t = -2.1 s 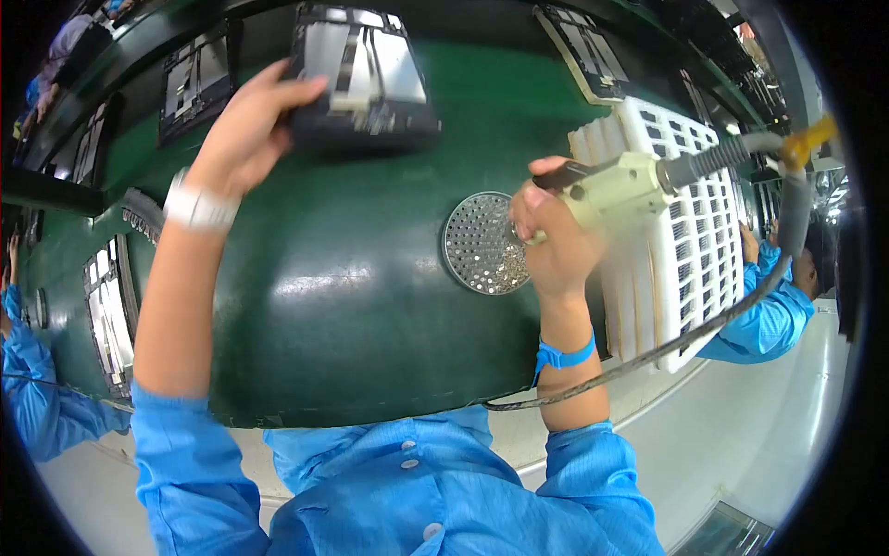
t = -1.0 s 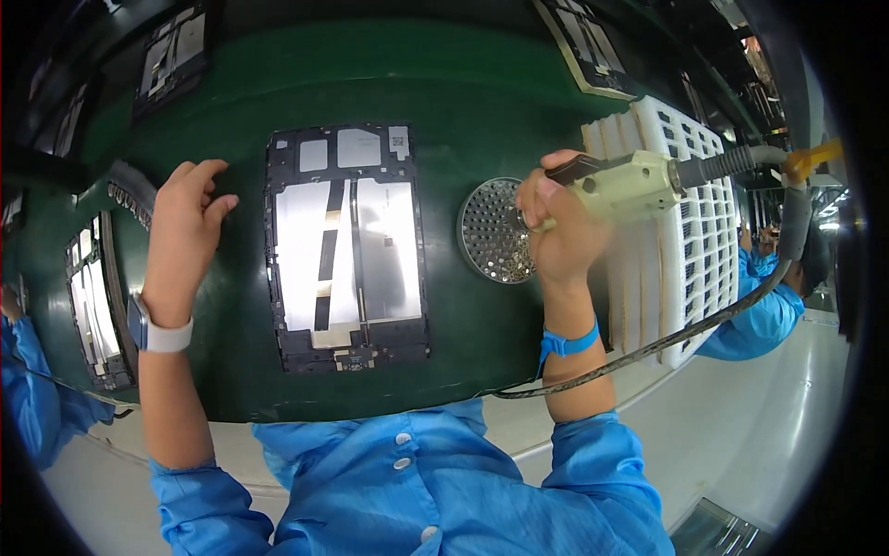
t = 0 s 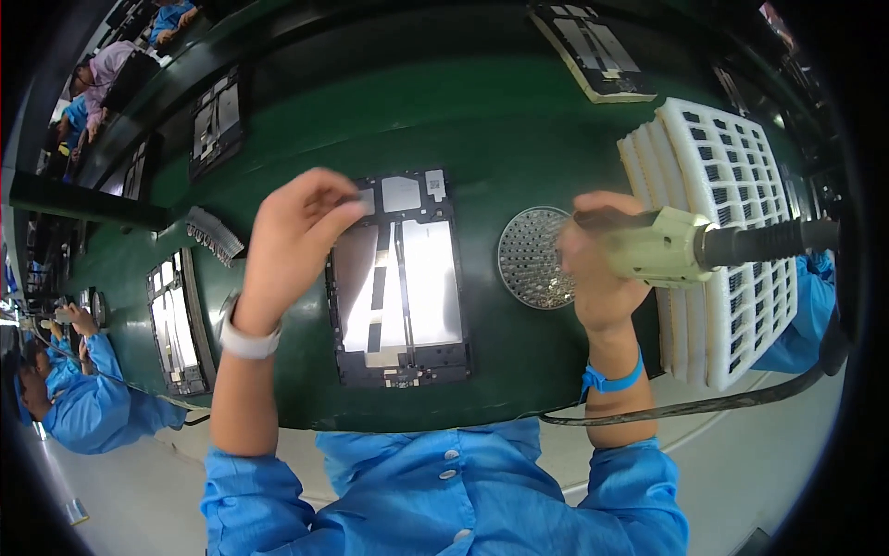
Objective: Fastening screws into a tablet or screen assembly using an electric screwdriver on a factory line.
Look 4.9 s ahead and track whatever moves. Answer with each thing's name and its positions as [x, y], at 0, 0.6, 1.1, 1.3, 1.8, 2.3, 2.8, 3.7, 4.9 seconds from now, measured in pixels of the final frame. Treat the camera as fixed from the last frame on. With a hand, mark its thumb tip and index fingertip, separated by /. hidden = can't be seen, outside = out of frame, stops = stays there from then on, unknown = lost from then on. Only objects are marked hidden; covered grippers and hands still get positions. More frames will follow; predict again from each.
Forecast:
pale green electric screwdriver: [656, 247] [656, 249] [654, 249] [657, 251] [661, 259] [670, 245] [544, 183] [564, 187] [648, 230]
black and silver tablet assembly: [399, 281] [399, 281] [399, 281] [399, 281] [399, 281] [401, 295] [397, 365] [385, 365] [379, 362]
small black and silver module: [364, 203] [429, 171] [417, 152] [408, 157] [429, 167] hidden hidden hidden hidden
left hand: [361, 209]/[354, 200] [438, 177]/[427, 162] [422, 148]/[427, 142] [435, 156]/[430, 137] [433, 179]/[424, 154] [436, 177]/[432, 170] [428, 257]/[428, 253] [417, 260]/[419, 254] [426, 257]/[425, 253]
right hand: [560, 239]/[580, 208] [558, 236]/[575, 202] [559, 239]/[576, 205] [560, 237]/[576, 204] [557, 243]/[574, 206] [583, 230]/[592, 194] [453, 213]/[442, 176] [457, 222]/[460, 173] [564, 221]/[560, 168]

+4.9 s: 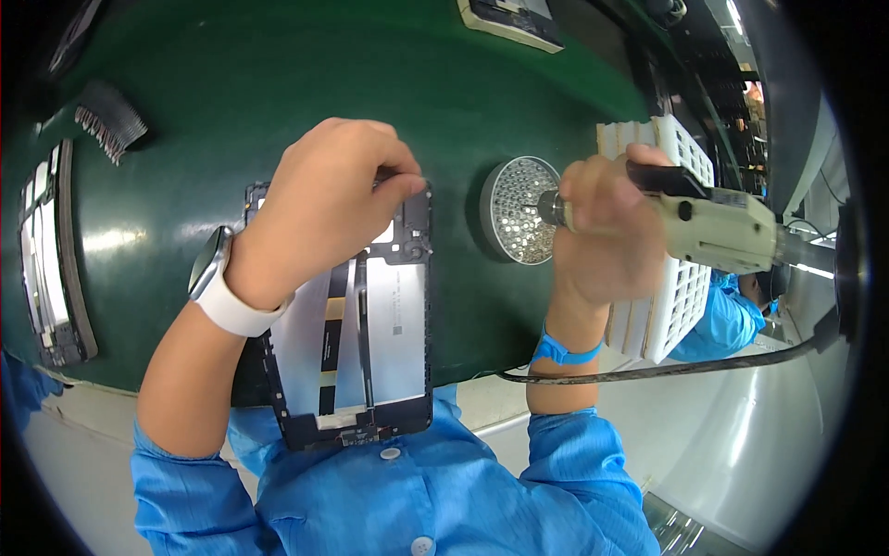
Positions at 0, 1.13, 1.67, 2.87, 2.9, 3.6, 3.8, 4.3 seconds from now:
pale green electric screwdriver: [706, 228] [600, 204] [652, 240] [651, 209] [651, 207] [633, 197] [625, 196] [643, 223]
black and silver tablet assembly: [347, 317] [357, 308] [289, 102] outside stops
black and silver tablet assembly: [511, 19] [511, 19] [511, 19] [361, 68] [361, 87] [342, 226] stops
left hand: [404, 180]/[403, 174] [405, 218]/[406, 207] [311, 224]/[315, 187] [299, 152]/[280, 78] [289, 204]/[264, 119] [136, 139]/[149, 110] [146, 130]/[145, 120] [434, 47]/[428, 35]
right hand: [628, 190]/[632, 141] [446, 208]/[466, 163] [580, 210]/[599, 181] [580, 184]/[601, 161] [584, 183]/[600, 159] [550, 182]/[576, 162] [540, 181]/[565, 159] [566, 198]/[592, 172]

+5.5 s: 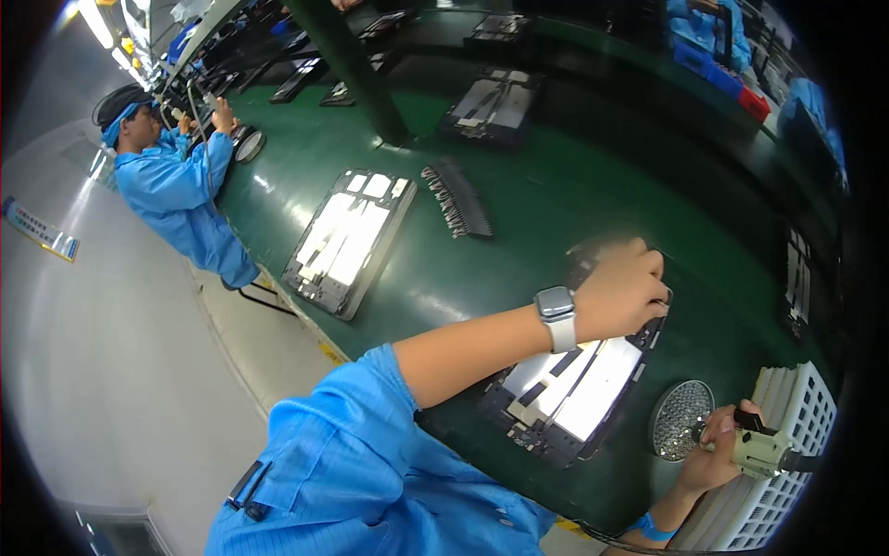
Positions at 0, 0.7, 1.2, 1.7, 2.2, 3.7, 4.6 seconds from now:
pale green electric screwdriver: [761, 452] [756, 468] [762, 447] [758, 435] [781, 400] [735, 360] [774, 413]
black and silver tablet assembly: [576, 364] [576, 364] [576, 364] [576, 364] [564, 385] [553, 398] [568, 406]
small black and silver module: hidden [658, 294] [655, 298] [633, 345] hidden hidden hidden
left hand: [660, 313]/[661, 304] [626, 334]/[659, 309] [631, 325]/[660, 286] [637, 334]/[641, 326] [643, 322]/[642, 313] [618, 350]/[619, 353] [616, 345]/[618, 342]
right hand: [727, 422]/[748, 397] [721, 436]/[747, 408] [730, 421]/[748, 396] [724, 412]/[745, 389] [736, 376]/[750, 344] [665, 340]/[679, 319] [739, 385]/[750, 370]

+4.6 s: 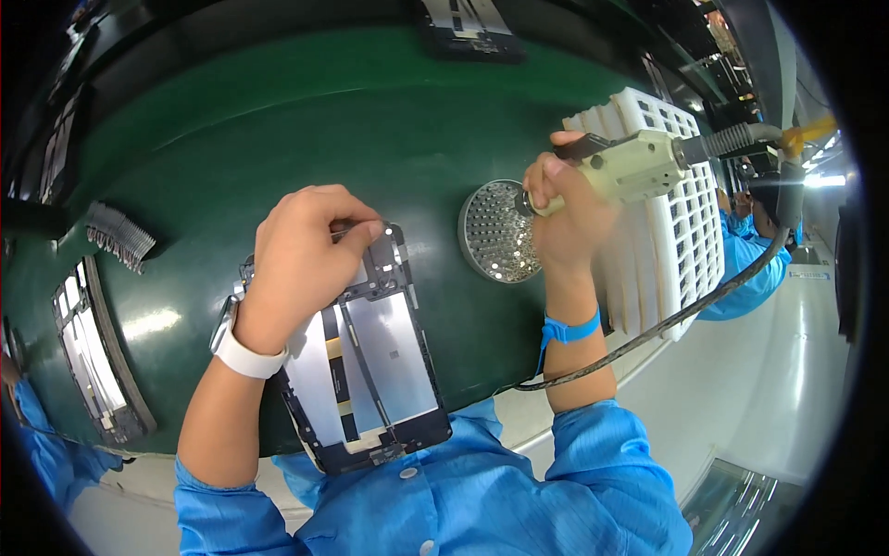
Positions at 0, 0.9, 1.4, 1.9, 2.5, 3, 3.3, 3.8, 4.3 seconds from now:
pale green electric screwdriver: [628, 167] [675, 178] [521, 189] [520, 188] [635, 187] [642, 214] [658, 228] [650, 219] [639, 206]
black and silver tablet assembly: [354, 350] [339, 355] [327, 360] [327, 395] [245, 307] [173, 65] [119, 104] stops
black and silver tablet assembly: [469, 25] [469, 25] [469, 25] [469, 25] [469, 25] [469, 25] [469, 25] [321, 13] [301, 267]
left hand: [365, 226]/[366, 221] [370, 227]/[369, 221] [373, 226]/[378, 226] [387, 233]/[385, 228] [383, 359]/[374, 311] [238, 105]/[241, 83] [370, 83]/[348, 39] [333, 56]/[312, 39] [306, 342]/[281, 293]
right hand: [553, 163]/[556, 139] [555, 171]/[557, 118] [396, 232]/[397, 192] [425, 219]/[424, 182] [563, 183]/[567, 153] [569, 206]/[572, 172] [581, 218]/[586, 183] [575, 209]/[577, 173] [565, 205]/[577, 175]

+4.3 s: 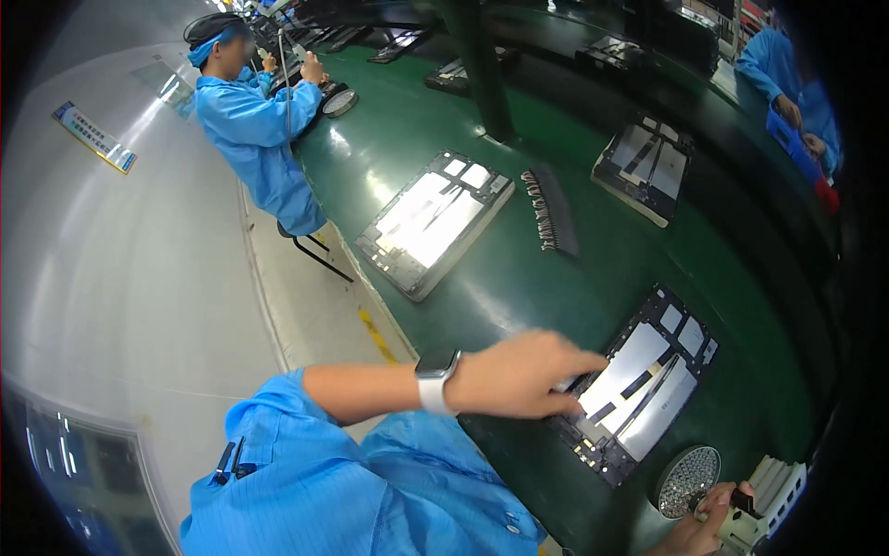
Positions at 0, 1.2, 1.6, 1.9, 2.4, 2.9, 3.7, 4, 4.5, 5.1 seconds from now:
pale green electric screwdriver: [743, 528] [738, 532] [727, 535] [722, 543] [744, 530] [752, 509] [785, 469] [766, 442] [761, 435] [770, 497]
black and silver tablet assembly: [642, 382] [637, 386] [637, 386] [637, 386] [632, 395] [603, 429] [587, 440] stops
small black and silver module: hidden hidden [683, 307] [706, 333] [696, 343] [663, 394] [656, 416] [659, 420] [659, 421] [656, 414]
left hand: [571, 406]/[593, 370] [603, 260]/[602, 247] [693, 302]/[691, 294] [712, 339]/[711, 327] [706, 339]/[704, 328] [673, 385]/[676, 372] [667, 401]/[668, 394] stops
right hand: [726, 493]/[745, 485] [721, 495]/[742, 483] [713, 493]/[734, 484] [707, 492]/[732, 483] [729, 483]/[750, 476] [735, 475]/[751, 462] [755, 435]/[771, 409] [728, 408]/[740, 380] [711, 398]/[727, 384] [757, 465]/[768, 452]

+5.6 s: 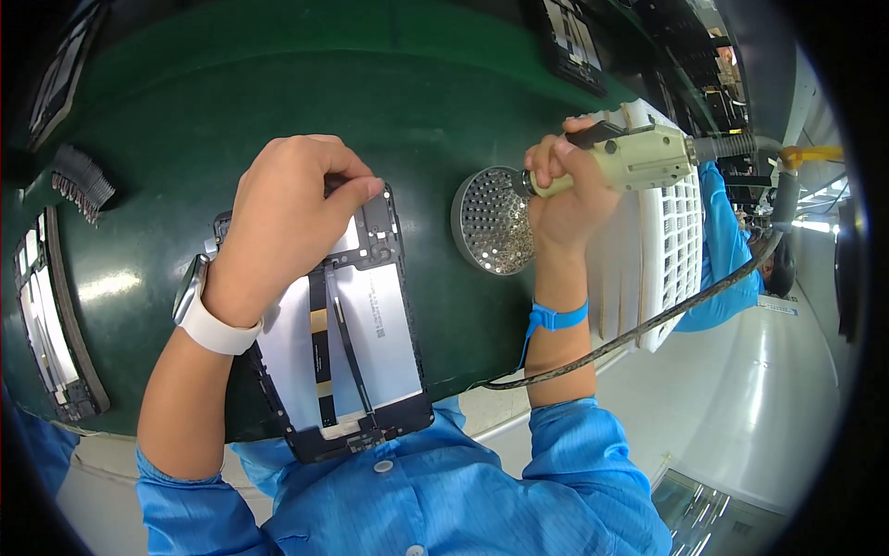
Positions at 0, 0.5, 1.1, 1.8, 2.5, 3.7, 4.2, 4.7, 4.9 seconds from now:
pale green electric screwdriver: [639, 158] [677, 180] [561, 164] [663, 219] [629, 216] [651, 222] [639, 211] [640, 214] [647, 228]
black and silver tablet assembly: [331, 328] [315, 336] [294, 338] [305, 322] [82, 38] stops
black and silver tablet assembly: [572, 39] [572, 39] [572, 39] [572, 39] [572, 39] [337, 204] [352, 226] stops
left hand: [362, 182]/[356, 180] [375, 183]/[365, 179] [367, 184]/[367, 181] [393, 402]/[390, 373] [416, 58]/[406, 13] [287, 304]/[268, 254] [337, 364]/[300, 318] [132, 195]/[129, 170] [147, 175]/[140, 159]
right hand: [567, 144]/[569, 124] [573, 156]/[568, 101] [419, 185]/[423, 136] [582, 196]/[594, 154] [563, 202]/[581, 170] [580, 206]/[594, 169] [573, 199]/[587, 163] [573, 198]/[586, 163] [577, 209]/[593, 176]

